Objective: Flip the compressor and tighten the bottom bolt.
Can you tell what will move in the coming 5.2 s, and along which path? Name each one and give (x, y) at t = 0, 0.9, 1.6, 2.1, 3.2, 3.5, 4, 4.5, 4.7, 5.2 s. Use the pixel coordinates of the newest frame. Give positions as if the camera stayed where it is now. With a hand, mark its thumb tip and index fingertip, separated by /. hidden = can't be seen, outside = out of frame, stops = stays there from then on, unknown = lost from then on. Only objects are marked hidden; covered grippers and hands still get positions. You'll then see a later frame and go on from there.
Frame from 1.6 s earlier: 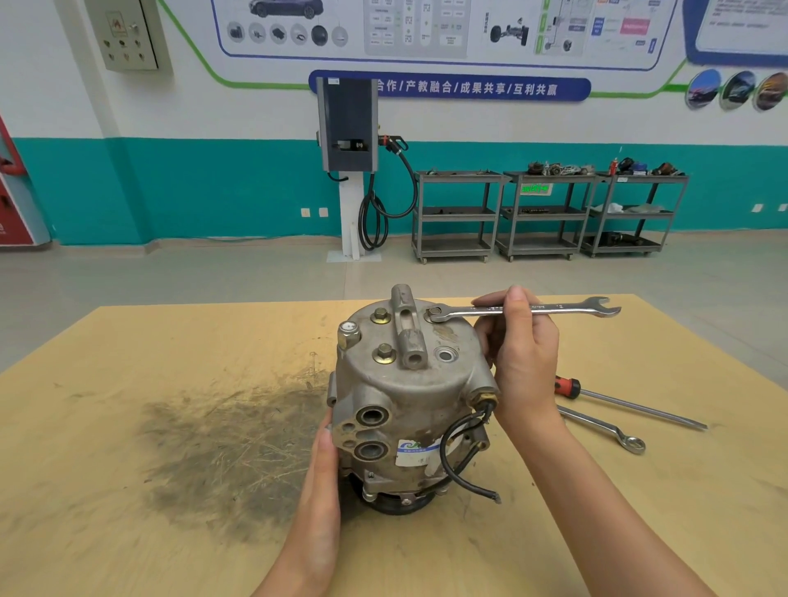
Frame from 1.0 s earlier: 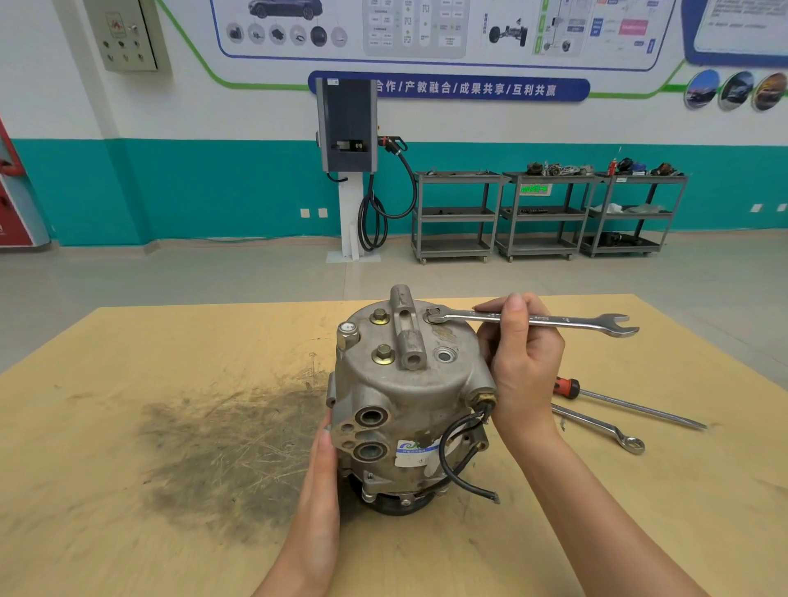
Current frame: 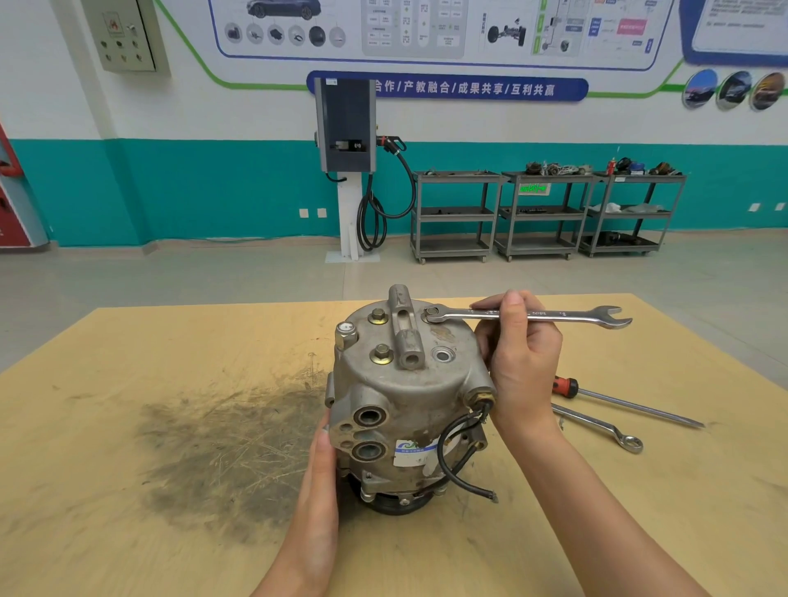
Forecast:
silver open-end wrench: (527, 315) (530, 316) (541, 281) (530, 301) (520, 329) (521, 332) (516, 320) (519, 330) stops
right hand: (509, 291)/(476, 310) (507, 290)/(478, 310) (535, 250)/(502, 282) (521, 274)/(488, 301) (519, 307)/(477, 319) (516, 312)/(477, 319) (515, 297)/(476, 312) (517, 308)/(477, 316) stops

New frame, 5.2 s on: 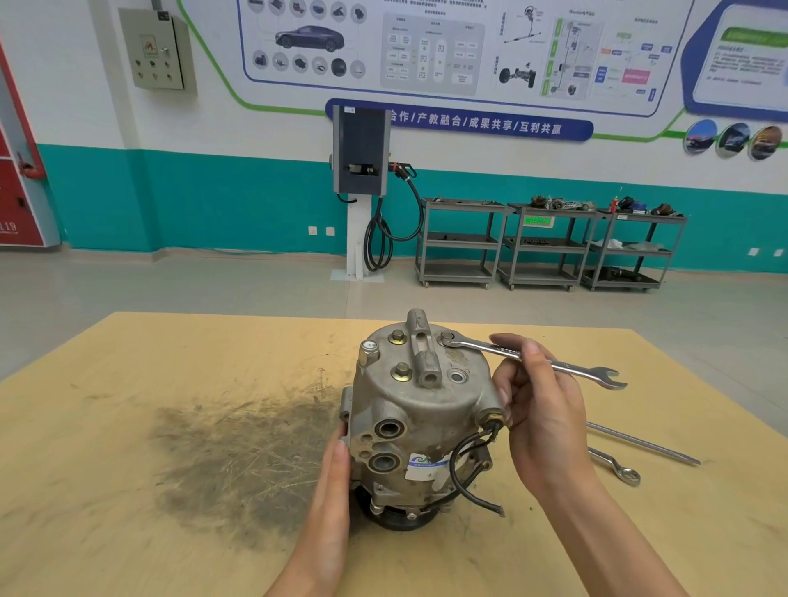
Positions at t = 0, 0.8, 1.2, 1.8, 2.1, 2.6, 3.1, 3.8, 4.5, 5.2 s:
silver open-end wrench: (531, 358) (505, 475) (485, 491) (476, 492) (476, 492) (476, 492) (476, 492) (476, 492) (481, 474) (561, 404)
brass-colored hex bolt with washer: hidden hidden hidden (533, 449) (531, 450) (531, 347) (460, 361) stops
right hand: (527, 338)/(490, 339) (512, 478)/(471, 448) (480, 473)/(460, 460) (526, 445)/(531, 436) (522, 444)/(524, 429) (529, 349)/(534, 334) (458, 359)/(456, 341) (504, 441)/(484, 421) (506, 492)/(488, 478) (541, 399)/(527, 401)

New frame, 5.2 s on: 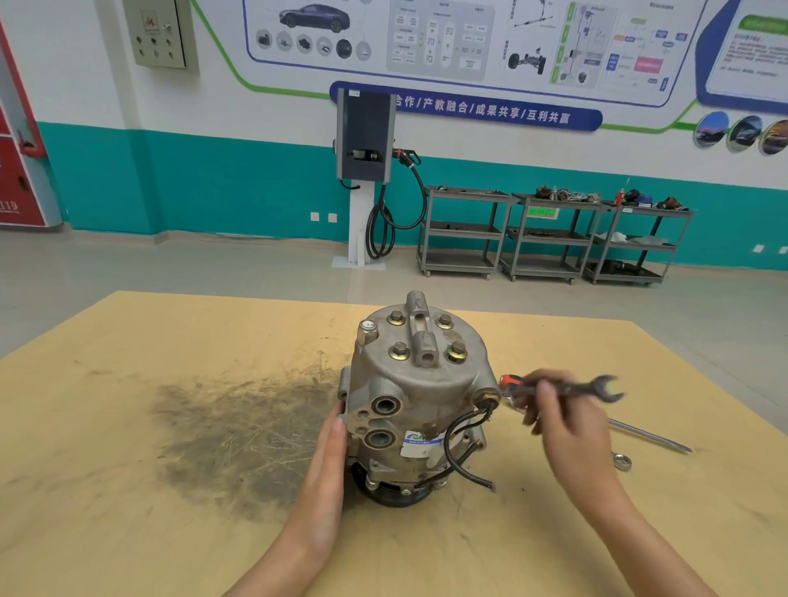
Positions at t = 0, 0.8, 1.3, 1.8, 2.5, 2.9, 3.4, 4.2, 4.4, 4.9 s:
silver open-end wrench: (557, 389) (520, 325) (543, 413) (576, 339) (512, 320) (514, 319) (497, 314) (594, 351) (559, 333) (537, 334)
right hand: (537, 384)/(522, 385) (529, 305)/(507, 318) (537, 387)/(525, 389) (595, 314)/(558, 334) (519, 299)/(505, 318) (517, 298)/(509, 316) (501, 290)/(491, 311) (599, 320)/(569, 340) (576, 307)/(548, 330) (545, 309)/(524, 333)

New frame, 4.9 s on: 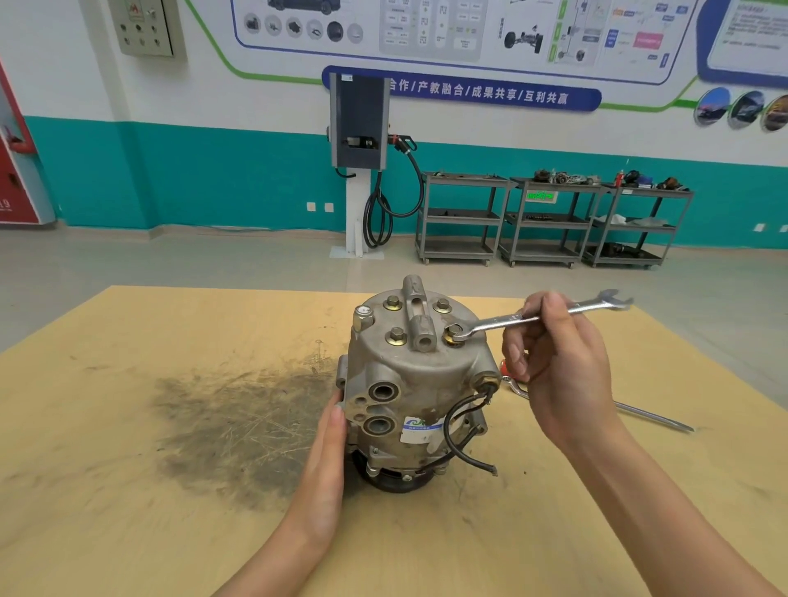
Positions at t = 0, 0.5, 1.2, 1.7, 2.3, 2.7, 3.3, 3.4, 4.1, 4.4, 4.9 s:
silver open-end wrench: (538, 315) (513, 412) (539, 310) (501, 302) (515, 408) (585, 324) (527, 315) (551, 333) (554, 310) (525, 303) (503, 303)
right hand: (546, 290)/(524, 315) (481, 385)/(480, 378) (548, 287)/(528, 309) (506, 279)/(500, 298) (496, 392)/(485, 390) (597, 299)/(566, 319) (534, 290)/(520, 314) (559, 305)/(534, 330) (564, 289)/(543, 310) (532, 281)/(522, 300) (508, 277)/(495, 300)

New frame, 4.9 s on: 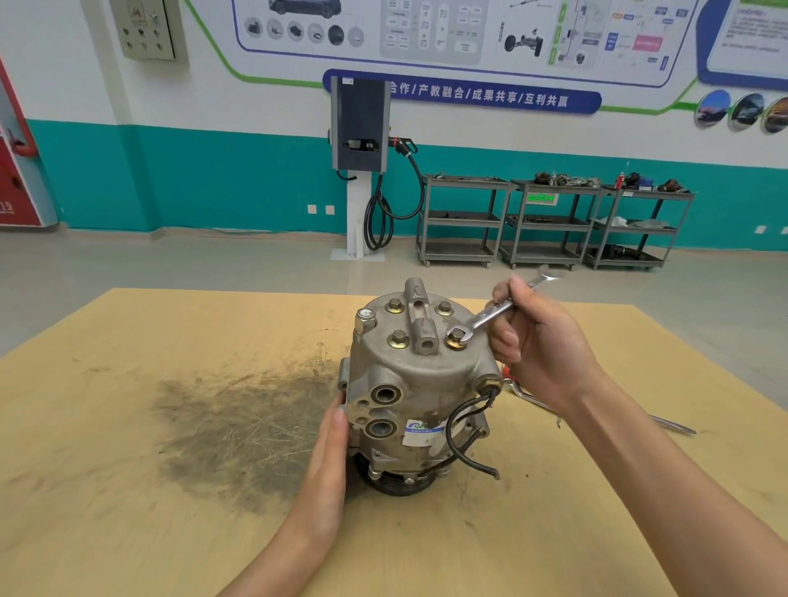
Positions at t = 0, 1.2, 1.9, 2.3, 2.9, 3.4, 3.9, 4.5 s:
silver open-end wrench: (505, 305) (554, 312) (496, 308) (544, 354) (593, 372) (522, 304) (560, 340) (574, 319)
right hand: (509, 280)/(496, 303) (576, 284)/(537, 310) (499, 284)/(480, 307) (558, 331)/(516, 342) (586, 341)/(566, 358) (537, 274)/(512, 298) (566, 306)/(540, 334) (595, 288)/(551, 316)

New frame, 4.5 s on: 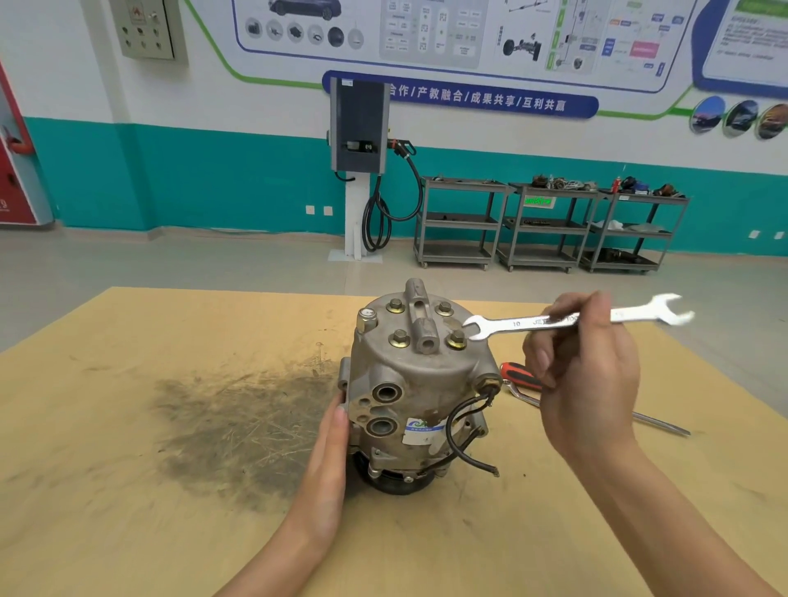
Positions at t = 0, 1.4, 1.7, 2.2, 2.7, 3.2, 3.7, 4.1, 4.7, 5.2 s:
silver open-end wrench: (573, 320) (563, 357) (480, 423) (555, 307) (503, 307) (485, 415) (548, 308) (512, 298) (522, 315) (517, 312)
right hand: (593, 289)/(550, 316) (539, 324)/(535, 348) (441, 387)/(474, 388) (566, 283)/(534, 306) (508, 279)/(494, 305) (446, 379)/(471, 381) (551, 288)/(529, 310) (511, 278)/(503, 297) (522, 293)/(505, 315) (515, 288)/(497, 314)

